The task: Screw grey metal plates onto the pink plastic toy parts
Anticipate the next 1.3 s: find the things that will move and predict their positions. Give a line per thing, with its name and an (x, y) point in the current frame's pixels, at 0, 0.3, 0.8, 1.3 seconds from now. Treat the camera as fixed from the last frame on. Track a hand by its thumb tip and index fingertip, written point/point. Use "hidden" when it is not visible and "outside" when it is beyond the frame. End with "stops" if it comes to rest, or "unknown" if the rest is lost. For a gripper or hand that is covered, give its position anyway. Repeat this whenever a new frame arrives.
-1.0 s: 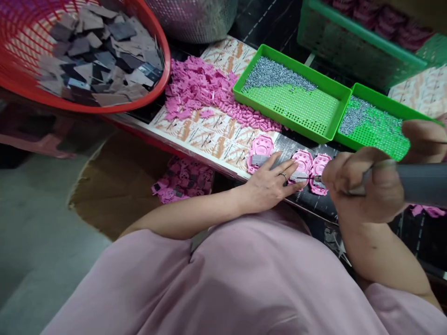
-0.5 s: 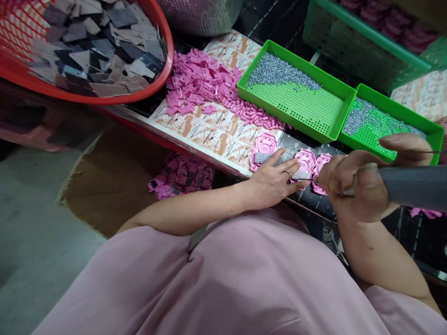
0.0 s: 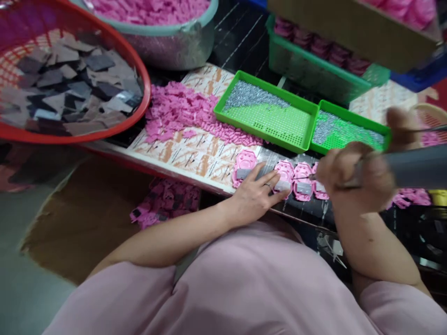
grey electric screwdriver: (402, 169) outside (436, 88) (430, 112)
pink toy shell with grey plate: (244, 167) (244, 167) (244, 167) (243, 157)
left hand: (277, 194)/(290, 189) (274, 193)/(289, 190) (276, 194)/(290, 190) (293, 155)/(291, 155)
right hand: (399, 138)/(372, 166) (440, 64)/(430, 80) (415, 68)/(430, 62) (430, 84)/(423, 94)

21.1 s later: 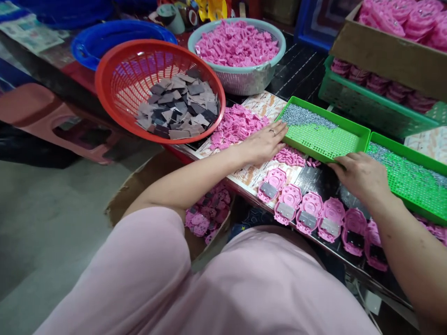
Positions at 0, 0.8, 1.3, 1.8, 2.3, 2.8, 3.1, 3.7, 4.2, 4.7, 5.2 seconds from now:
left hand: (284, 146)/(289, 129) (292, 153)/(291, 152) (279, 205)/(281, 186) (270, 213)/(277, 197) (270, 213)/(278, 197) (271, 211)/(279, 194) (286, 229)/(294, 206) (290, 225)/(295, 209) (293, 223)/(298, 208) (306, 229)/(313, 213) (306, 230)/(313, 214)
right hand: (332, 164)/(338, 167) (304, 159)/(301, 158) (310, 167)/(305, 165) (270, 171)/(275, 173) (270, 174)/(279, 169) (280, 154)/(279, 154) (295, 174)/(297, 173) (287, 181)/(291, 176) (296, 164)/(290, 163) (303, 154)/(298, 148) (307, 186)/(308, 186)

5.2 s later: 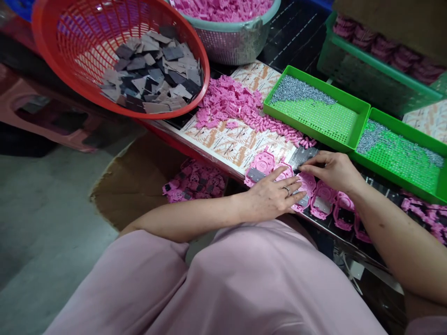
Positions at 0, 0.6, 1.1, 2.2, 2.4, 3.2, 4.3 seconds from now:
left hand: (297, 209)/(305, 194) (297, 208)/(304, 191) (296, 206)/(303, 191) (295, 204)/(302, 190) (300, 210)/(307, 192) (320, 211)/(326, 206) (319, 210)/(327, 206)
right hand: (300, 167)/(301, 167) (297, 147)/(299, 145) (311, 160)/(305, 155) (299, 155)/(299, 153) (300, 156)/(299, 153) (323, 167)/(319, 158) (305, 150)/(302, 149)

